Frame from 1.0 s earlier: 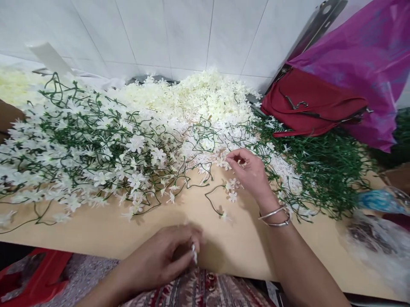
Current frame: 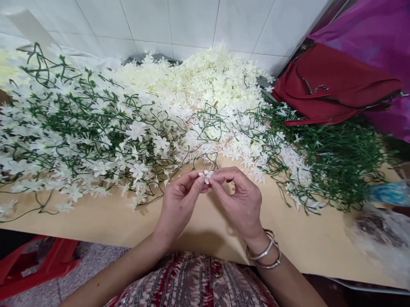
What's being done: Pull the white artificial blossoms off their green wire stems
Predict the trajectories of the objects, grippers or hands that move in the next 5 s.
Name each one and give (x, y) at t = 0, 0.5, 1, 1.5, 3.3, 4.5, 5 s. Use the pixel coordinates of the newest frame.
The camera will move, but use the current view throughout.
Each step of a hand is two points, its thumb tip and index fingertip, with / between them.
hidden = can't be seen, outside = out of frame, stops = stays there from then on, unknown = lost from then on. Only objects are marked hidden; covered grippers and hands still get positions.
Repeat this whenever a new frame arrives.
bent green wire stem: hidden hidden hidden hidden (213, 175) (217, 189) (208, 192)
white artificial blossom: (206, 177) (207, 182) (207, 177) (208, 177) (257, 189) (233, 170) (227, 176)
left hand: (208, 177)/(208, 174) (202, 184)/(210, 178) (203, 183)/(204, 176) (203, 184)/(208, 178) (180, 152)/(191, 132) (218, 179)/(222, 169) (213, 177)/(216, 176)
right hand: (212, 179)/(212, 181) (208, 181)/(212, 174) (212, 179)/(211, 183) (211, 178)/(214, 175) (257, 189)/(261, 191) (230, 170)/(230, 171) (227, 174)/(225, 176)

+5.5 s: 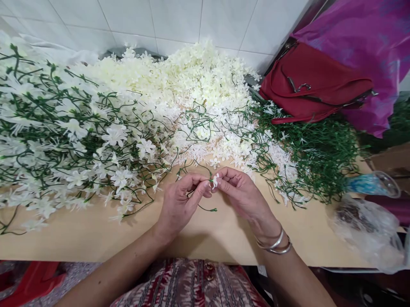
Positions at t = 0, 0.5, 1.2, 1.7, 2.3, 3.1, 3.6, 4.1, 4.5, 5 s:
bent green wire stem: (200, 203) (197, 202) (199, 203) (198, 202) (201, 223) (191, 209) stops
white artificial blossom: (215, 181) (211, 182) (211, 181) (209, 181) (217, 203) (215, 213) stops
white artificial blossom: hidden hidden hidden hidden hidden (219, 157) (206, 165) (196, 161) (197, 161) (203, 164)
left hand: (208, 183)/(210, 184) (205, 183)/(207, 185) (207, 183)/(207, 187) (205, 183)/(207, 187) (211, 197)/(213, 193) (198, 163)/(199, 166) (202, 165)/(205, 164) (198, 160)/(196, 158) (200, 159)/(194, 159) (209, 166)/(201, 171)
right hand: (214, 179)/(214, 182) (208, 181)/(211, 184) (212, 180)/(213, 184) (207, 180)/(210, 184) (229, 167)/(231, 167) (221, 157)/(221, 157) (208, 161)/(210, 164) (214, 160)/(212, 165) (214, 162)/(214, 164) (206, 166)/(203, 165)

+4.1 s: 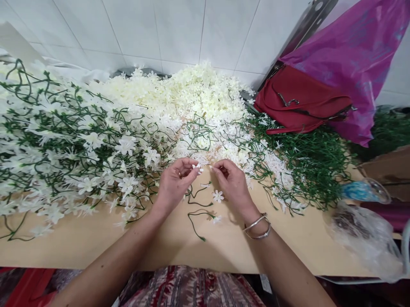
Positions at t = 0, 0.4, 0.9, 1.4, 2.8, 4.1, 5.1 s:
bent green wire stem: (192, 216) (192, 216) (192, 216) (192, 216) (192, 216) (192, 216) (209, 219)
white artificial blossom: (216, 220) (216, 220) (216, 220) (216, 220) (216, 220) (216, 220) (225, 229)
white artificial blossom: (198, 169) (198, 168) (204, 171) (213, 170) (199, 166) (215, 168) (226, 165)
left hand: (199, 168)/(197, 166) (201, 167)/(196, 166) (209, 173)/(202, 178) (211, 173)/(200, 181) (200, 167)/(196, 164) (204, 168)/(207, 163) (211, 241)/(211, 236)
right hand: (214, 168)/(213, 172) (214, 169)/(214, 172) (207, 173)/(205, 172) (214, 170)/(216, 173) (209, 179)/(206, 185) (218, 168)/(219, 169) (227, 164)/(230, 166)

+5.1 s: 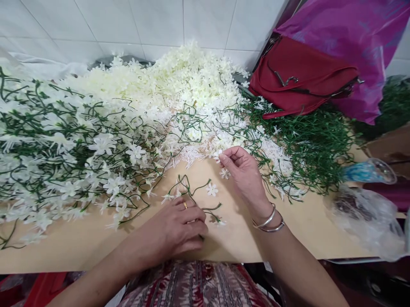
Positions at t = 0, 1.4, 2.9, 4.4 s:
bent green wire stem: (204, 213) (195, 192) (193, 192) hidden
white artificial blossom: (220, 223) (205, 200) (208, 197) hidden
white artificial blossom: (218, 156) (203, 172) (198, 175) hidden
left hand: (205, 236)/(206, 231) (198, 177)/(197, 181) (195, 179)/(196, 180) (98, 159)/(66, 122)
right hand: (218, 155)/(222, 157) (202, 173)/(208, 171) (198, 174)/(200, 170) (206, 180)/(207, 179)

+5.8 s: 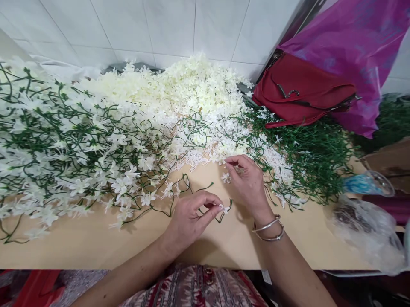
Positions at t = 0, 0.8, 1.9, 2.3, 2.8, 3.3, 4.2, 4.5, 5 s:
curved green wire stem: (201, 189) (201, 189) (201, 189) (207, 186) (207, 188) (185, 188) (192, 191) (185, 184) (191, 191)
white artificial blossom: (224, 209) (201, 175) (213, 171) (244, 157) (240, 159) (222, 171) (226, 173) (213, 175) (209, 179)
left hand: (220, 205)/(221, 208) (204, 175)/(201, 176) (213, 174)/(214, 172) (207, 187)/(210, 183) (205, 184)/(202, 186) (171, 133)/(171, 130) (206, 181)/(208, 178) (195, 176)/(198, 174) (204, 182)/(203, 181)
right hand: (230, 163)/(225, 163) (235, 160)/(232, 163) (215, 170)/(213, 166) (243, 156)/(246, 158) (239, 159)/(240, 160) (222, 170)/(223, 172) (225, 173)/(227, 175) (211, 174)/(212, 177) (206, 179)/(208, 181)

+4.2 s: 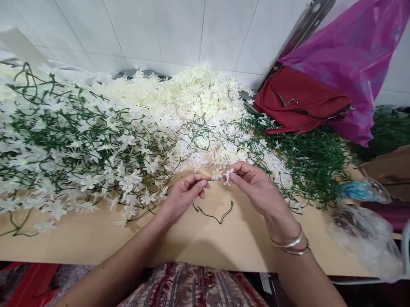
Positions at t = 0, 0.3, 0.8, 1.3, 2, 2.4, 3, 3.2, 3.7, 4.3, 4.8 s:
V-shaped green wire stem: (219, 221) (219, 221) (219, 221) (219, 221) (219, 221) (219, 221) (219, 221) (219, 221) (213, 219) (245, 199) (245, 199)
curved green wire stem: (195, 192) (189, 185) (195, 191) (194, 193) (193, 193) (194, 193) (194, 190) (195, 190) (188, 194) (206, 208) (206, 208)
white artificial blossom: (228, 176) (216, 177) (211, 181) (209, 183) (207, 182) (209, 181) (208, 185) (207, 184) hidden hidden hidden
left hand: (209, 182)/(210, 180) (199, 177)/(201, 175) (207, 183)/(205, 182) (203, 184)/(204, 187) (204, 185)/(203, 187) (205, 183)/(204, 187) (203, 185)/(203, 189) (204, 185)/(204, 188) (191, 174)/(189, 171) (198, 193)/(200, 181) (204, 176)/(210, 171)
right hand: (228, 175)/(229, 177) (214, 175)/(215, 178) (209, 181)/(210, 183) (207, 183)/(209, 185) (204, 183)/(209, 186) (208, 182)/(209, 181) (206, 184)/(208, 185) (205, 184)/(208, 184) (215, 224)/(215, 221) (230, 181)/(225, 178) (224, 172)/(225, 174)

